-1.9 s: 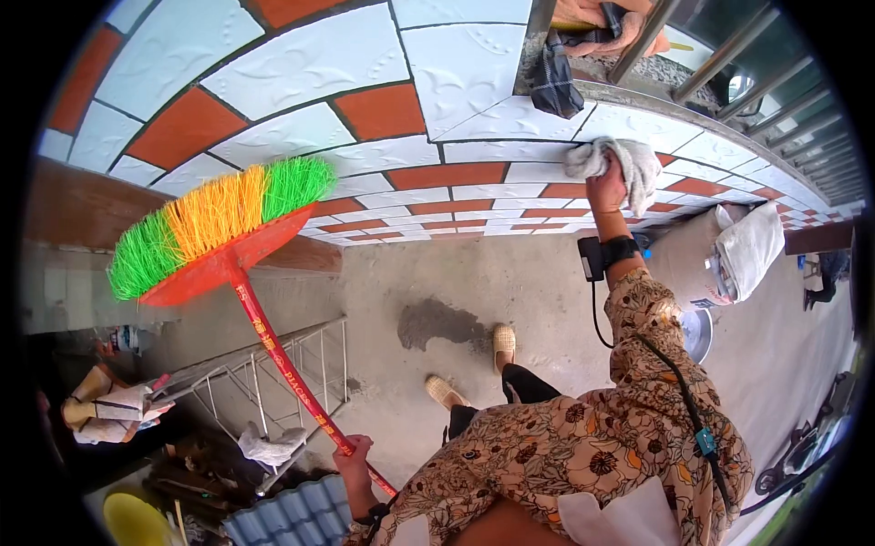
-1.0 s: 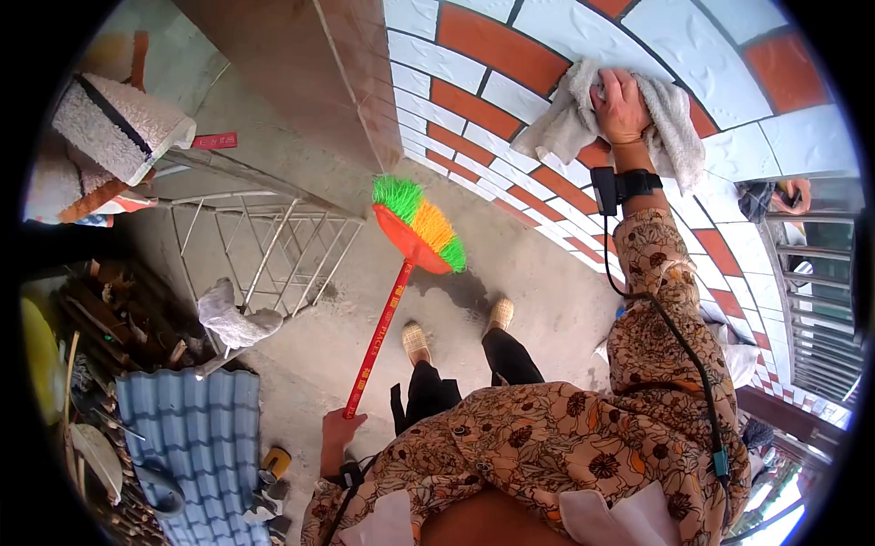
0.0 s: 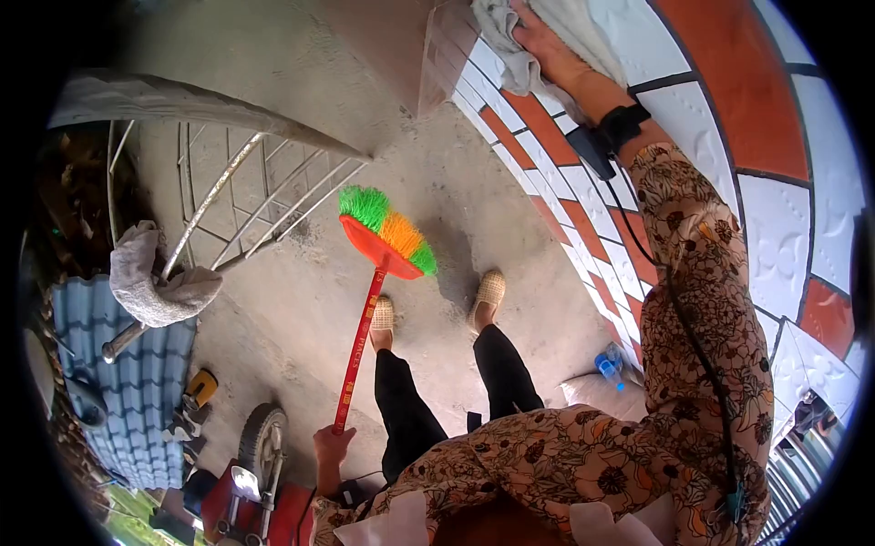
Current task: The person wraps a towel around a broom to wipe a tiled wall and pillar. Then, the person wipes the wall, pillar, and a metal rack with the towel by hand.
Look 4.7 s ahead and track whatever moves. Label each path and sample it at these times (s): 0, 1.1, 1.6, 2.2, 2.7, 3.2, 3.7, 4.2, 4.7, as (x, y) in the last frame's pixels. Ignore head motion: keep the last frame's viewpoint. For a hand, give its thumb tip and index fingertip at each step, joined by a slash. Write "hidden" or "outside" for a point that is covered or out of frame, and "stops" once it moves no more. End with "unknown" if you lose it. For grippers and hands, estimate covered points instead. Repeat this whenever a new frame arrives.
red broom with green and yellow bristles: (375, 289) (511, 266) (683, 407) (774, 444) (620, 381) (517, 341) (541, 348) (552, 349) (553, 336)
grey-white towel: (547, 41) (509, 459) (605, 469) (629, 418) (643, 356) (619, 327) (624, 328) (614, 324) (631, 331)
left hand: (355, 432)/(344, 440) (404, 456)/(416, 429) (577, 489)/(576, 489) (606, 455)/(610, 442) (576, 342)/(558, 346) (526, 326)/(523, 324) (556, 360)/(552, 362) (570, 363)/(566, 367) (564, 350)/(556, 357)
right hand: (518, 47)/(509, 24) (562, 506)/(559, 486) (613, 474)/(611, 457) (632, 426)/(634, 414) (645, 367)/(645, 359) (623, 331)/(624, 333) (629, 343)/(628, 341) (625, 337)/(623, 332) (636, 336)/(638, 340)

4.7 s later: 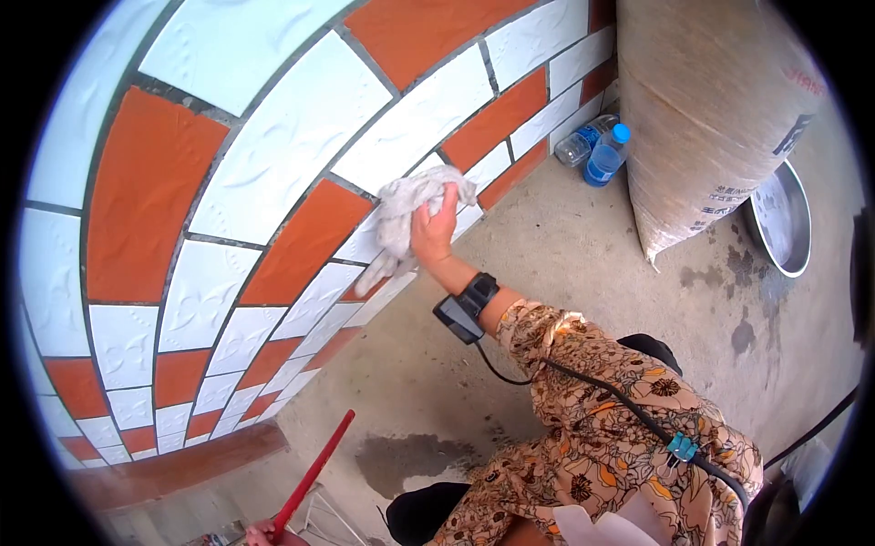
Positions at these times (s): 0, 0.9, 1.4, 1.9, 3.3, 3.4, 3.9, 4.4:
red broom with green and yellow bristles: (290, 508) outside outside (286, 488) (169, 497) (175, 505) (199, 536) outside
grey-white towel: (413, 216) (420, 126) (397, 177) (507, 109) hidden (110, 322) (104, 305) (265, 329)
left hand: (254, 530)/(262, 541) (241, 499)/(259, 506) (244, 503)/(260, 510) (244, 497)/(258, 506) (219, 464)/(233, 475) (221, 468)/(234, 478) (231, 503)/(246, 514) (238, 522)/(252, 533)
right hand: (427, 190)/(448, 169) (386, 146)/(406, 114) (393, 145)/(403, 117) (511, 89)/(530, 79) unknown

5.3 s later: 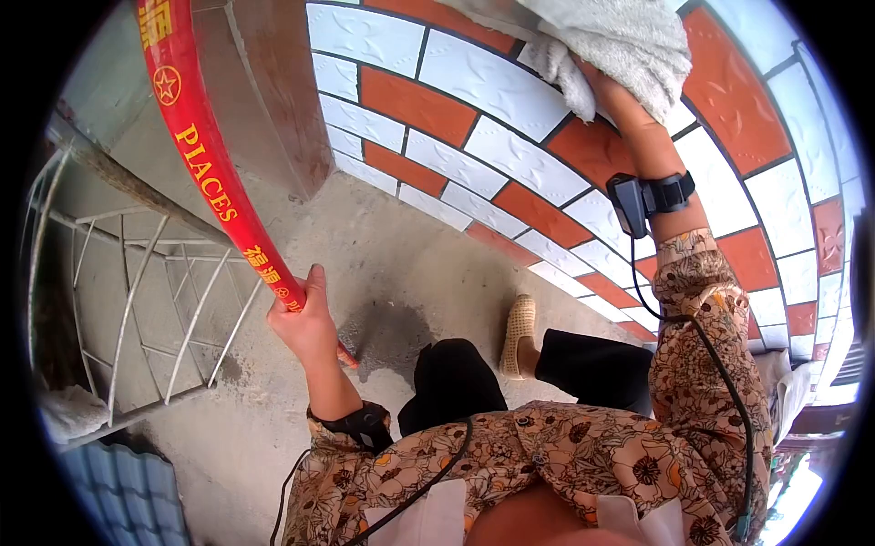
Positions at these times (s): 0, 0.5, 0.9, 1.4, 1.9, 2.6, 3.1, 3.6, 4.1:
red broom with green and yellow bristles: (198, 150) (223, 191) (112, 394) (170, 450) (165, 406) (179, 437) (194, 433) (176, 388) (129, 364)
grey-white towel: (608, 41) (478, 159) (314, 60) (391, 196) (409, 171) (412, 194) (337, 137) (362, 116) (530, 230)
left hand: (314, 266)/(313, 298) (290, 333)/(296, 356) (214, 361)/(235, 387) (202, 399)/(226, 417) (217, 365)/(234, 382) (205, 391)/(223, 400) (211, 383)/(233, 401) (222, 348)/(238, 368) (218, 358)/(233, 380)
right hand: (563, 61)/(572, 32) (469, 160)/(463, 134) (293, 85)/(300, 66) (376, 206)/(363, 201) (418, 177)/(403, 169) (408, 204)/(405, 194) (345, 149)/(329, 140) (367, 128)/(346, 117) (520, 232)/(505, 223)

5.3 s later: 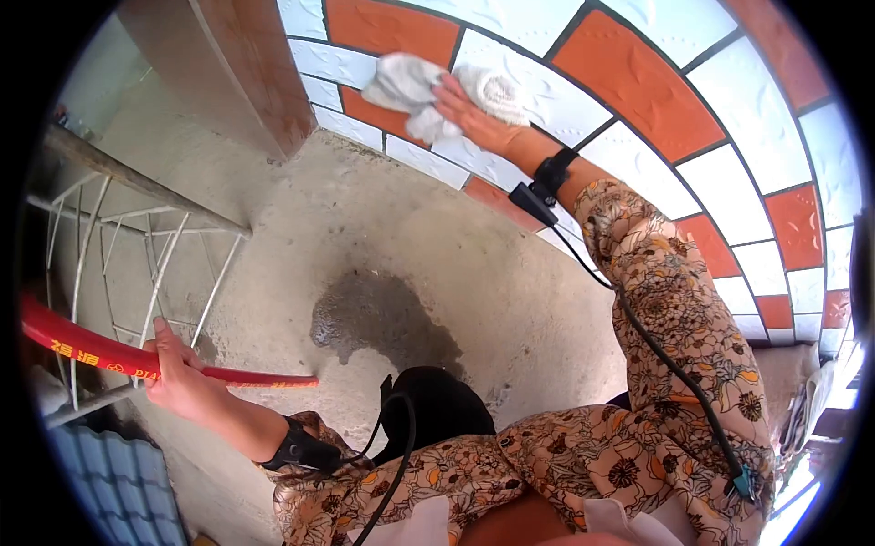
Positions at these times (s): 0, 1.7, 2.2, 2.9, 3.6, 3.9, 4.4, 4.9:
red broom with green and yellow bristles: (75, 341) outside (738, 234) (647, 214) (601, 293) (671, 310) (741, 289) (729, 303)
grey-white towel: (440, 96) (625, 243) (686, 266) (656, 245) (629, 268) (638, 286) (590, 269) (640, 311)
left hand: (151, 318)/(175, 349) (502, 332)/(498, 374) (602, 259)/(590, 296) (564, 242)/(557, 277) (558, 261)/(549, 295) (587, 279)/(579, 309) (645, 283)/(633, 314) (637, 281)/(625, 313)
right hand: (468, 118)/(444, 100) (634, 256)/(624, 240) (679, 267)/(687, 257) (656, 250)/(662, 240) (649, 270)/(637, 258) (656, 294)/(653, 277) (599, 258)/(591, 258) (625, 297)/(623, 300)

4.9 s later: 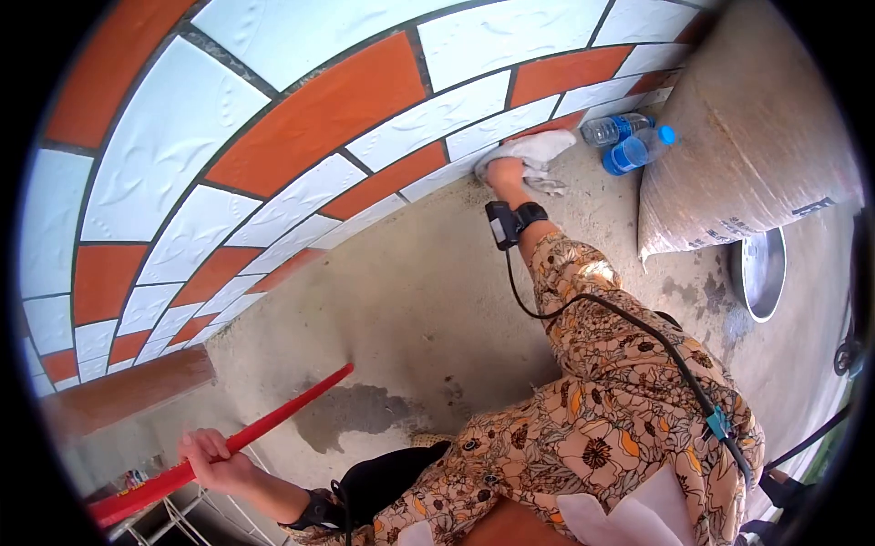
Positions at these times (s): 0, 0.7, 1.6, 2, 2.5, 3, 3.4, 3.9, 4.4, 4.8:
red broom with green and yellow bristles: (137, 497) (114, 465) (139, 519) (175, 544) (172, 531) outside outside outside outside outside
grey-white towel: (526, 157) (544, 118) (393, 54) (389, 145) (433, 93) (120, 45) (262, 260) (121, 376) (189, 347) (239, 337)
left hand: (183, 437)/(202, 457) (191, 407)/(208, 429) (180, 466)/(193, 482) (197, 495)/(212, 508) (191, 487)/(208, 501) (191, 508)/(203, 518) (205, 541)/outside outside outside outside
right hand: (488, 169)/(494, 170) (509, 124)/(523, 123) (351, 100)/(407, 31) (385, 123)/(376, 102) (418, 47)/(467, 32) unknown

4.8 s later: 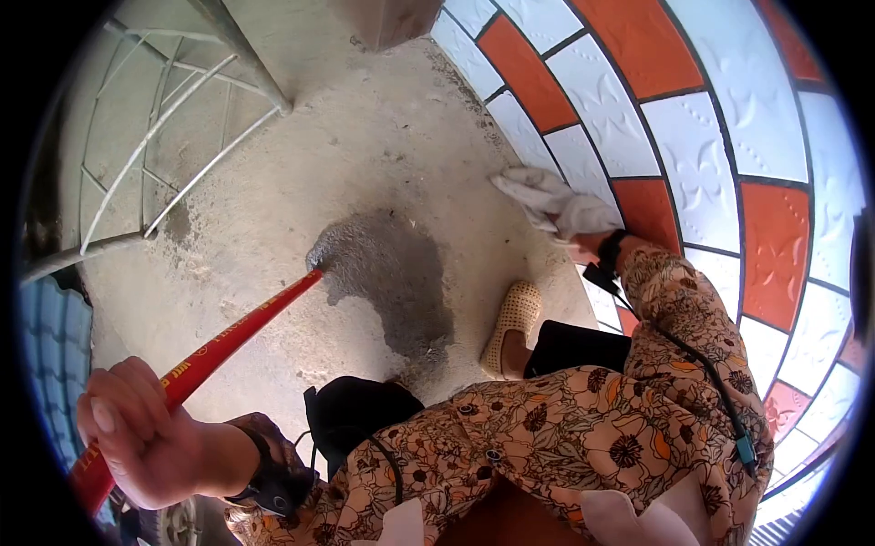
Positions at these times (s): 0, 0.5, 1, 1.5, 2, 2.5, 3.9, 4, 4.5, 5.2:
grey-white towel: (554, 202) (529, 73) (731, 243) (765, 55) hidden hidden hidden hidden hidden hidden
metal rack with hanging towels: (164, 130) (164, 130) (164, 130) (164, 130) (164, 130) (164, 130) hidden hidden outside (764, 55)
left hand: (103, 411)/(137, 442) (92, 399)/(117, 426) (112, 311)/(124, 368) (142, 267)/(152, 344) unknown
right hand: (526, 193)/(510, 170) (523, 102)/(512, 76) (749, 234)/(760, 211) (787, 94)/(764, 84) unknown

